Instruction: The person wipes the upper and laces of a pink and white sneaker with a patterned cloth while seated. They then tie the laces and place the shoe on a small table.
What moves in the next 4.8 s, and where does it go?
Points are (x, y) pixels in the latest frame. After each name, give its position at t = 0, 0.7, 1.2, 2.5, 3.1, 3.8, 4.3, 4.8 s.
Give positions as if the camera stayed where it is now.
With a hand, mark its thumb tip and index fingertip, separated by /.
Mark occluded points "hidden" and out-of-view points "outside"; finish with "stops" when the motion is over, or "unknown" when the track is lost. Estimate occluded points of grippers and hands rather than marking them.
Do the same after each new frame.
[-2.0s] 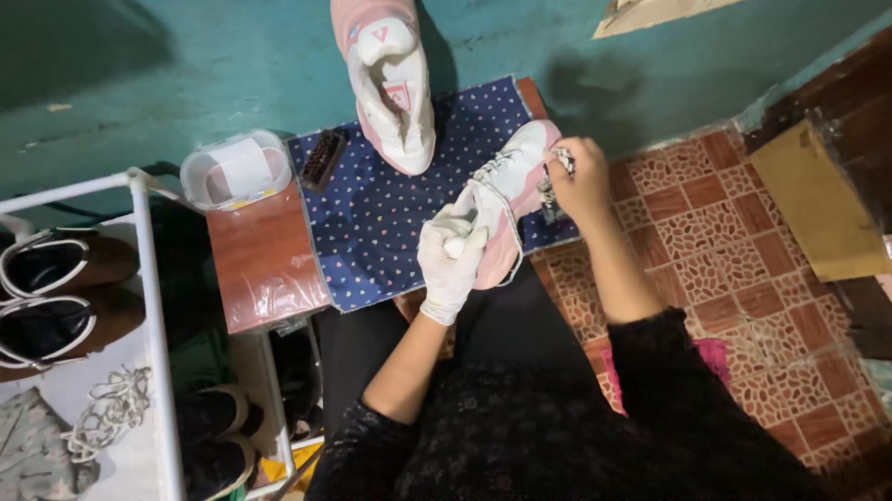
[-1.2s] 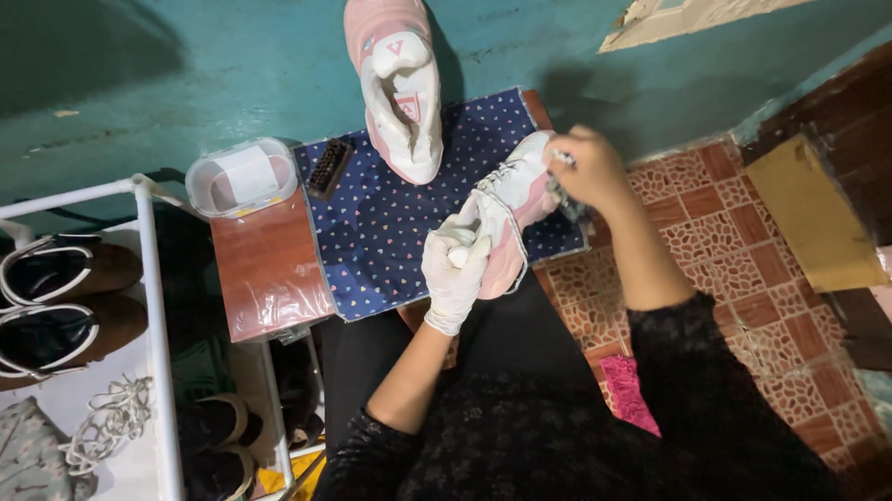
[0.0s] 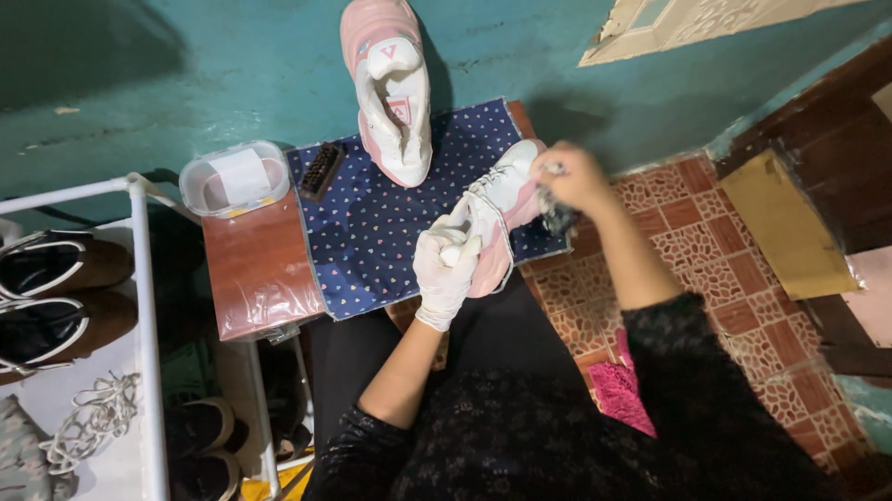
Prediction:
pink and white laced sneaker: (496, 213) (503, 214) (501, 209) (484, 191) (481, 207) stops
dark patterned wiping cloth: (553, 205) (574, 184) (547, 156) (458, 247) (541, 200) (523, 223) (521, 220) (515, 270)
left hand: (479, 237)/(459, 249) (488, 243)/(468, 254) (480, 240)/(460, 256) (496, 292)/(438, 213) (490, 296)/(437, 216) (491, 298)/(445, 216) (503, 293)/(458, 210) (495, 299)/(448, 216)
right hand: (537, 176)/(534, 168) (576, 152)/(594, 141) (535, 132)/(538, 138) (442, 287)/(441, 255) (544, 180)/(574, 175) (496, 233)/(528, 207) (494, 202)/(545, 179) (499, 247)/(520, 227)

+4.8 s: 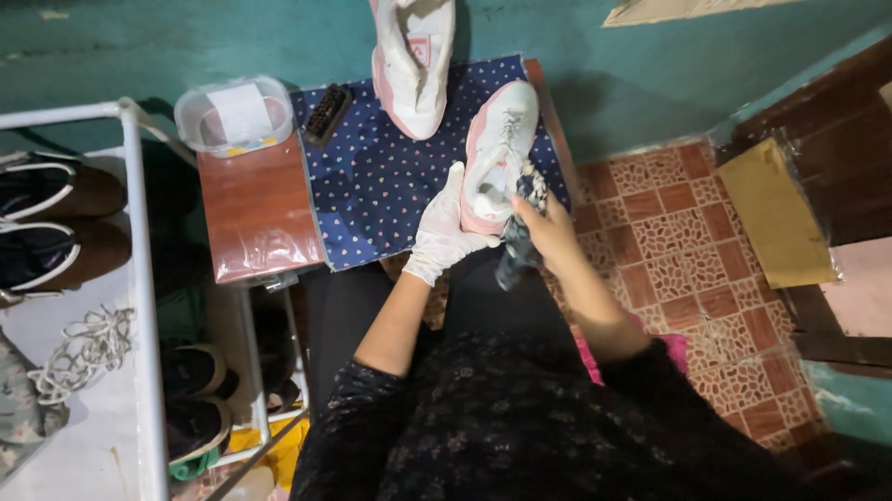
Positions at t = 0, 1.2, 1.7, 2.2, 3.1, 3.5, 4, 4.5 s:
pink and white laced sneaker: (499, 159) (501, 154) (500, 158) (515, 149) (505, 160) (510, 156) (504, 153) (502, 160)
dark patterned wiping cloth: (523, 225) (563, 76) (536, 126) (526, 221) (500, 76) (554, 52) (519, 53) (508, 64)
left hand: (500, 253)/(458, 166) (504, 247)/(454, 161) (500, 243)/(452, 164) (510, 202)/(470, 159) (468, 154)/(495, 166) (463, 157)/(483, 172) (485, 191)/(462, 175) (502, 227)/(457, 167)
right hand: (510, 199)/(531, 182) (568, 42)/(564, 47) (532, 123)/(544, 124) (519, 199)/(527, 189) (492, 72)/(510, 75) (565, 28)/(560, 42) (522, 34)/(531, 41) (492, 64)/(512, 65)

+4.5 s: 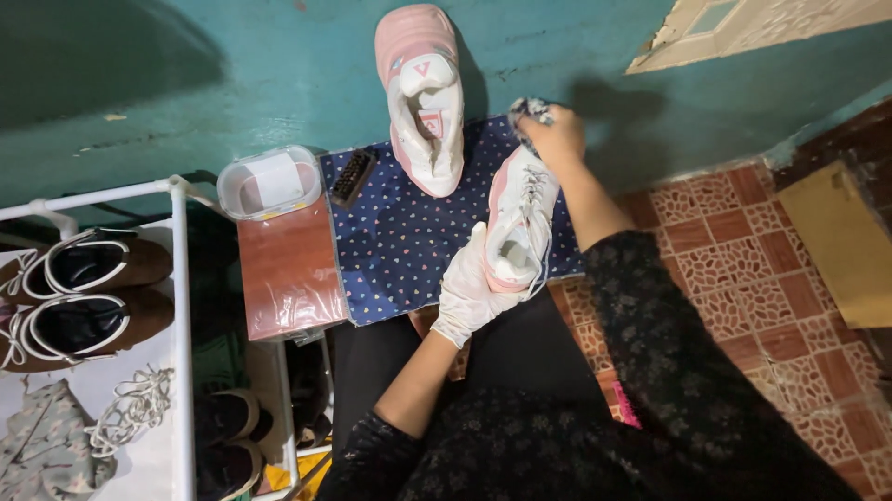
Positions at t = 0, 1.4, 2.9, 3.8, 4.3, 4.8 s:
pink and white laced sneaker: (520, 218) (526, 222) (536, 228) (533, 232) (529, 227) (528, 224)
dark patterned wiping cloth: (528, 117) (563, 235) (586, 231) (593, 216) (547, 218) (605, 215)
left hand: (522, 284)/(475, 227) (497, 255)/(496, 239) (548, 221)/(538, 192) (422, 360)/(429, 366) (521, 245)/(516, 217) (526, 240)/(517, 210)
right hand: (511, 118)/(533, 117) (563, 226)/(572, 207) (556, 230)/(574, 214) (562, 230)/(597, 210) (531, 241)/(556, 207) (583, 237)/(618, 211)

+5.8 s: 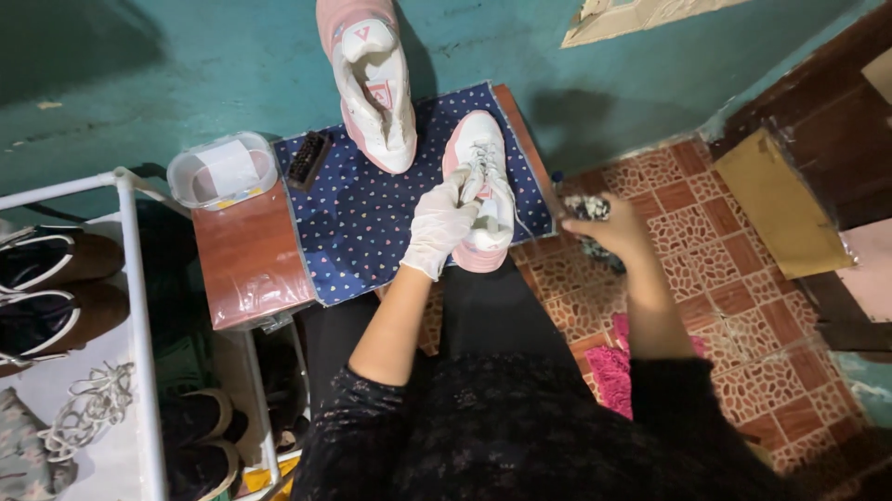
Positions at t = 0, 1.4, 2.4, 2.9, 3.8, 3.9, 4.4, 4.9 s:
dark patterned wiping cloth: (592, 223) (532, 178) (516, 166) (531, 167) (498, 169) (499, 170) (499, 176) (509, 168)
left hand: (477, 201)/(468, 172) (488, 165)/(482, 147) (503, 181)/(492, 163) (492, 160)/(491, 157) (490, 178)/(493, 161) (496, 180)/(496, 153) (492, 185)/(481, 144) (479, 176)/(462, 133)
right hand: (568, 226)/(594, 201) (520, 186)/(534, 165) (505, 178)/(507, 150) (508, 180)/(514, 154) (503, 177)/(501, 154) (501, 172)/(497, 152) (491, 171)/(486, 144) (480, 161)/(483, 149)

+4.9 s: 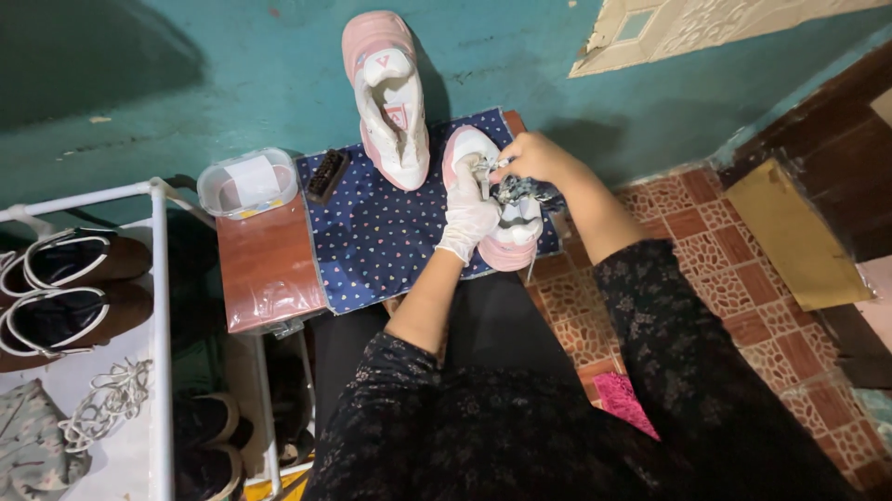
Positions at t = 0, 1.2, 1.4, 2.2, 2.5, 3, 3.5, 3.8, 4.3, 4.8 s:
pink and white laced sneaker: (492, 196) (492, 197) (492, 196) (491, 198) (490, 196) (488, 193) (484, 190) (484, 185) stops
dark patterned wiping cloth: (519, 188) (501, 182) (501, 181) (549, 154) (517, 200) (522, 203) (514, 198) (509, 194) stops
left hand: (489, 195)/(475, 155) (515, 200)/(478, 151) (504, 203)/(477, 148) (498, 208)/(511, 173) (504, 213)/(512, 171) (502, 224)/(502, 163) (519, 229)/(477, 163) (537, 248)/(507, 206) (530, 243)/(467, 195) (528, 228)/(466, 187)
right hand: (491, 181)/(494, 170) (510, 206)/(489, 156) (509, 190)/(499, 154) (526, 163)/(554, 123) (519, 211)/(518, 186) (524, 216)/(521, 189) (514, 216)/(512, 180) (508, 206)/(506, 189) (507, 200)/(502, 175) (501, 207)/(501, 193)

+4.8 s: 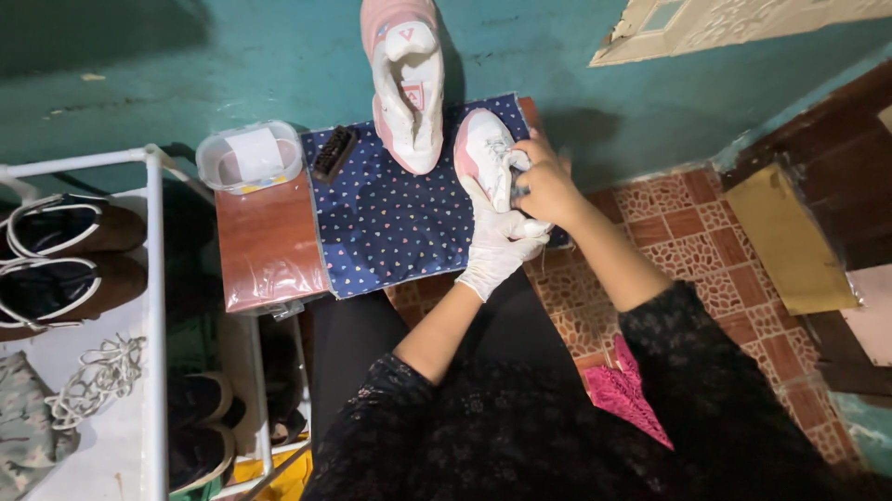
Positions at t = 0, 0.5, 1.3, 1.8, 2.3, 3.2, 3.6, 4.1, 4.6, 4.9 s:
dark patterned wiping cloth: (520, 191) hidden hidden (553, 197) (527, 196) (532, 175) (541, 156) (536, 171) (529, 159) (526, 146)
left hand: (542, 229)/(480, 182) (550, 232)/(494, 189) (562, 237)/(513, 198) (560, 245)/(507, 185) (553, 244)/(496, 187) (551, 238)/(517, 206) (553, 228)/(522, 173) (535, 216)/(495, 165) (528, 207)/(472, 166) (530, 214)/(480, 170)
right hand: (512, 203)/(512, 189) (515, 175)/(511, 166) (515, 201)/(513, 145) (531, 194)/(534, 151) (525, 215)/(522, 178) (529, 176)/(527, 148) (534, 144)/(547, 115) (513, 205)/(553, 133) (508, 180)/(529, 150) (506, 161)/(529, 135)

